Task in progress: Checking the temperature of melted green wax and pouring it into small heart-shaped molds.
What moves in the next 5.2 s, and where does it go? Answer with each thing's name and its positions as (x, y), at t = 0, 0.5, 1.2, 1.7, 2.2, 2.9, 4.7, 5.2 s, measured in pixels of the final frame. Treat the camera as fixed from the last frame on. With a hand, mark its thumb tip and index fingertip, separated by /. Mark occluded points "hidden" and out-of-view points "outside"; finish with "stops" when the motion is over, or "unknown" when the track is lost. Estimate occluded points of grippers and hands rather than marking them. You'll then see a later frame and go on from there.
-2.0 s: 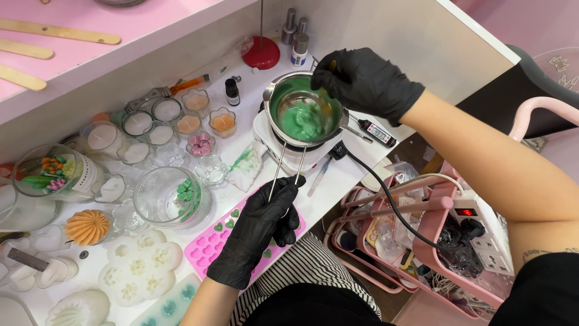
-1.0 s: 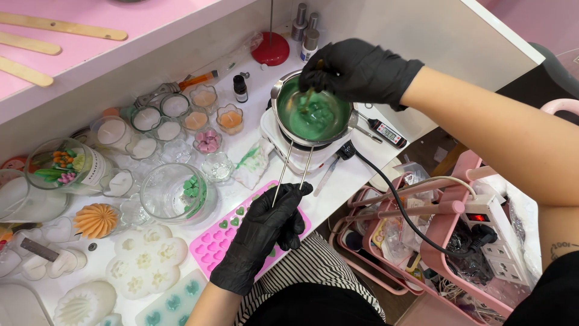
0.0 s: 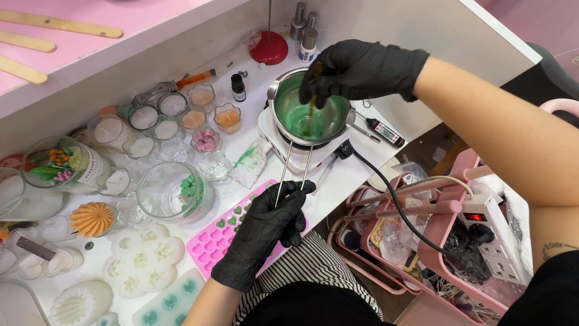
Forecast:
steel melting pot with wire handle: (310, 108) (310, 108) (310, 107) (307, 105) (309, 104) (304, 108) (293, 114) (293, 114)
gold stirring spoon: (313, 100) (323, 91) (329, 99) (331, 90) (336, 111) (326, 103) hidden (310, 139)
left hand: (299, 196)/(311, 189) (300, 197)/(312, 190) (302, 197)/(314, 191) (305, 174)/(316, 166) (310, 176)/(316, 173) (281, 172)/(301, 164) outside/(78, 321) (96, 322)/(80, 310)
right hand: (313, 88)/(305, 93) (327, 79)/(318, 78) (333, 87)/(324, 90) (348, 74)/(333, 70) (360, 100)/(346, 92) (346, 91)/(334, 81) unknown

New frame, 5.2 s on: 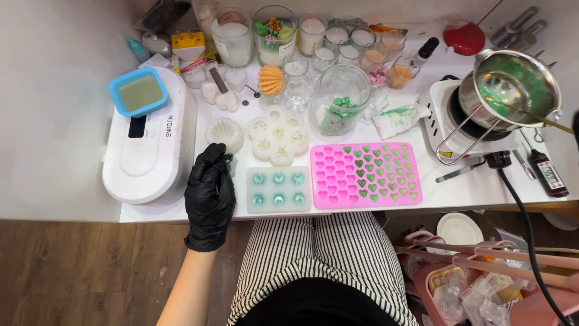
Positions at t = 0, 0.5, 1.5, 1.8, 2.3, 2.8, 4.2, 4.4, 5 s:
small flower-shaped mold with teal wax: (230, 165) (230, 165) (230, 165) (230, 165) (230, 165) (216, 167) (127, 135) (126, 143) (126, 143)
left hand: (222, 169)/(223, 152) (222, 168)/(224, 153) (203, 172)/(205, 155) (181, 165)/(185, 144) (240, 176)/(201, 149) (232, 173)/(198, 150) (152, 135)/(99, 121) (197, 168)/(148, 147) (273, 223)/(251, 147)

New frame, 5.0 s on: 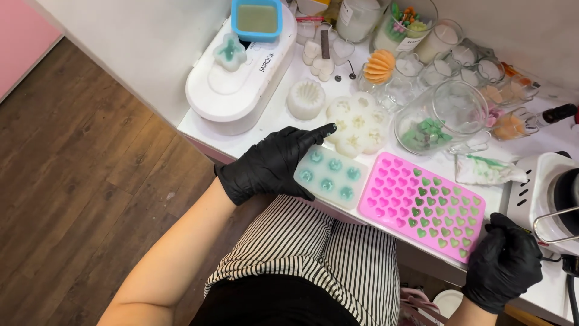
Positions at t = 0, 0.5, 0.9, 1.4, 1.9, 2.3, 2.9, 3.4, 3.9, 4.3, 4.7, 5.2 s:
rectangular six-cavity mold with teal wax: (330, 177) (280, 155) (268, 136) (293, 139) (289, 147) stops
metal tweezers: hidden hidden hidden hidden (500, 264) (501, 287) (439, 263) (393, 271) (388, 268) (398, 277) (392, 281) (395, 270)
left hand: (307, 201)/(331, 123) (274, 187)/(263, 115) (285, 163)/(239, 120) (305, 176)/(264, 128) (349, 225)/(359, 197) (431, 239)/(450, 239) (379, 224)/(398, 211) (375, 229)/(395, 204) (371, 233)/(389, 211) (370, 229)/(387, 209) (367, 239)/(386, 219) (367, 243)/(384, 219)
right hand: (498, 241)/(493, 231) (499, 242)/(495, 228) (491, 235)/(494, 224) (518, 259)/(519, 252) (504, 287)/(503, 261) (501, 295)/(505, 282) (419, 247)/(426, 247) (383, 252)/(394, 258) (378, 249)/(390, 256) (387, 254)/(398, 264) (382, 260)/(391, 264) (383, 246)/(395, 259)

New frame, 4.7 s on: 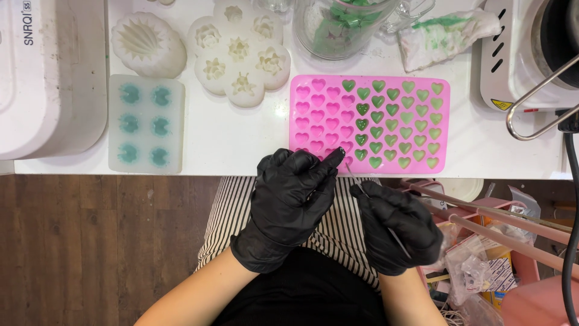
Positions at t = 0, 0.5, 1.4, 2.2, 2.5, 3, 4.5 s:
metal tweezers: (380, 215) (380, 202) (385, 202) (379, 194) (383, 196) (383, 194) (383, 188)
left hand: (332, 183)/(345, 151) (334, 187)/(343, 151) (333, 177)/(343, 143) (332, 162)/(349, 135) stops
right hand: (364, 192)/(374, 196) (359, 177)/(377, 188) (364, 181)/(384, 191) (355, 167)/(371, 172) (360, 168)/(375, 175) (361, 165)/(375, 172) (362, 162)/(376, 167)

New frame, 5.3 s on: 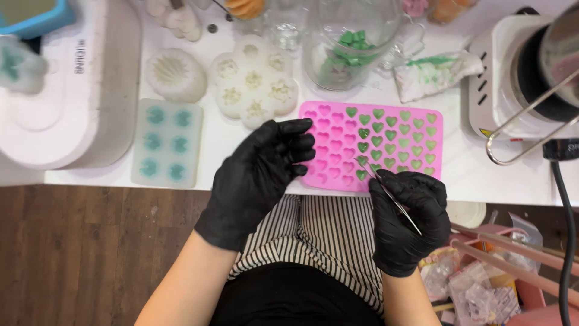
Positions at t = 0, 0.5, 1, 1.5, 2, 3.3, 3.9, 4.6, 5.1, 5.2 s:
steel melting pot with wire handle: (561, 59) (561, 59) (561, 59) (561, 59) (561, 59) (561, 59) (561, 59) (561, 59) outside outside
metal tweezers: (389, 196) (462, 209) (463, 195) (464, 180) stops
left hand: (270, 127)/(306, 126) (254, 110)/(246, 150) (257, 118)/(246, 155) (251, 124)/(244, 155) (236, 121)/(243, 139) (236, 131)/(251, 132) (251, 123)/(255, 141) (381, 56)/(399, 91) (561, 147)/(521, 109) (558, 151)/(541, 116)
right hand: (371, 183)/(389, 185) (434, 182)/(457, 178) (452, 183)/(472, 154) outside outside outside outside outside outside outside

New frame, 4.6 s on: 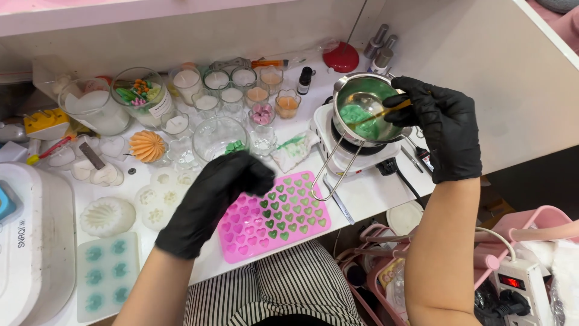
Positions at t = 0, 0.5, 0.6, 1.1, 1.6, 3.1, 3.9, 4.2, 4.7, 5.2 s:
gold stirring spoon: (382, 113) (384, 117) (397, 115) (405, 109) (398, 112) (421, 118) (388, 109) (403, 99) (388, 100) (396, 114)
left hand: (237, 158)/(262, 170) (352, 169)/(339, 152) (355, 171)/(350, 152) (352, 175)/(352, 157) (352, 177)/(353, 160) (359, 172)/(356, 157) (225, 201)/(220, 190) (173, 214)/(169, 216) (175, 207)/(164, 191) (180, 209)/(172, 192)
right hand: (421, 92)/(403, 81) (420, 91)/(401, 82) (431, 84)/(412, 77) (442, 83)/(426, 75) (443, 90)/(427, 80) (465, 94)/(453, 84) (426, 82)/(412, 74) (440, 75)/(429, 70) (428, 73)/(418, 67) (437, 76)/(425, 72)

